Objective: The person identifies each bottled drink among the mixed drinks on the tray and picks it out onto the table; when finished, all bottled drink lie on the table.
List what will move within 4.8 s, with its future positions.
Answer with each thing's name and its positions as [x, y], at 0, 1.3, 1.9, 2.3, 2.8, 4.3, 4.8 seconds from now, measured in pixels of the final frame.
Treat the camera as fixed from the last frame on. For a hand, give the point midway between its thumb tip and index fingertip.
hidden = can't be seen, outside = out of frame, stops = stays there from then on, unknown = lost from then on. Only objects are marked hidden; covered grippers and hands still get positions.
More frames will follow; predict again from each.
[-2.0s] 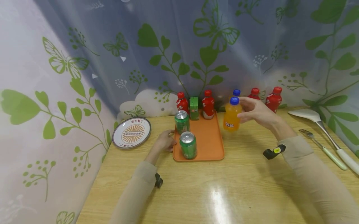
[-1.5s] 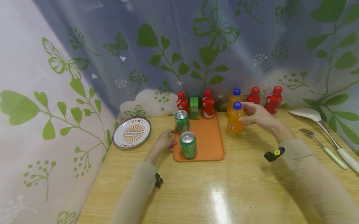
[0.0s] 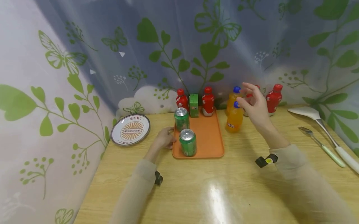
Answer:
red bottle with red cap: [208, 102] [207, 101] [207, 101] [206, 101] [204, 101] [220, 109] [242, 107]
right hand: [236, 92] [207, 96] [206, 97] [204, 97] [201, 96] [220, 103] [242, 98]

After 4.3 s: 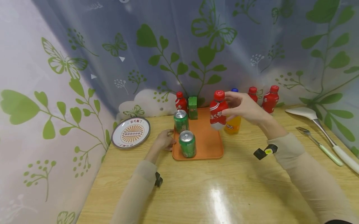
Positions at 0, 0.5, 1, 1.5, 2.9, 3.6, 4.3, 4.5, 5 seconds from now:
red bottle with red cap: [218, 111] [239, 108] [253, 108] [259, 111] [256, 116] stops
right hand: [218, 105] [239, 99] [252, 102] [256, 106] [258, 110] [217, 90] [190, 98] [188, 100] [183, 102]

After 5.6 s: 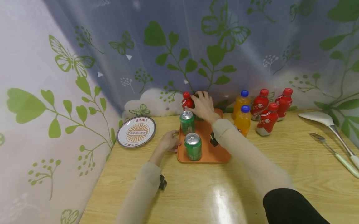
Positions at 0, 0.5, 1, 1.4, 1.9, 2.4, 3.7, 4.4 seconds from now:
red bottle with red cap: [187, 104] [187, 104] [183, 100] [185, 97] [191, 92] [198, 96] [233, 110] [276, 116]
right hand: [188, 103] [186, 102] [183, 98] [184, 95] [190, 90] [197, 91] [235, 101] [275, 106]

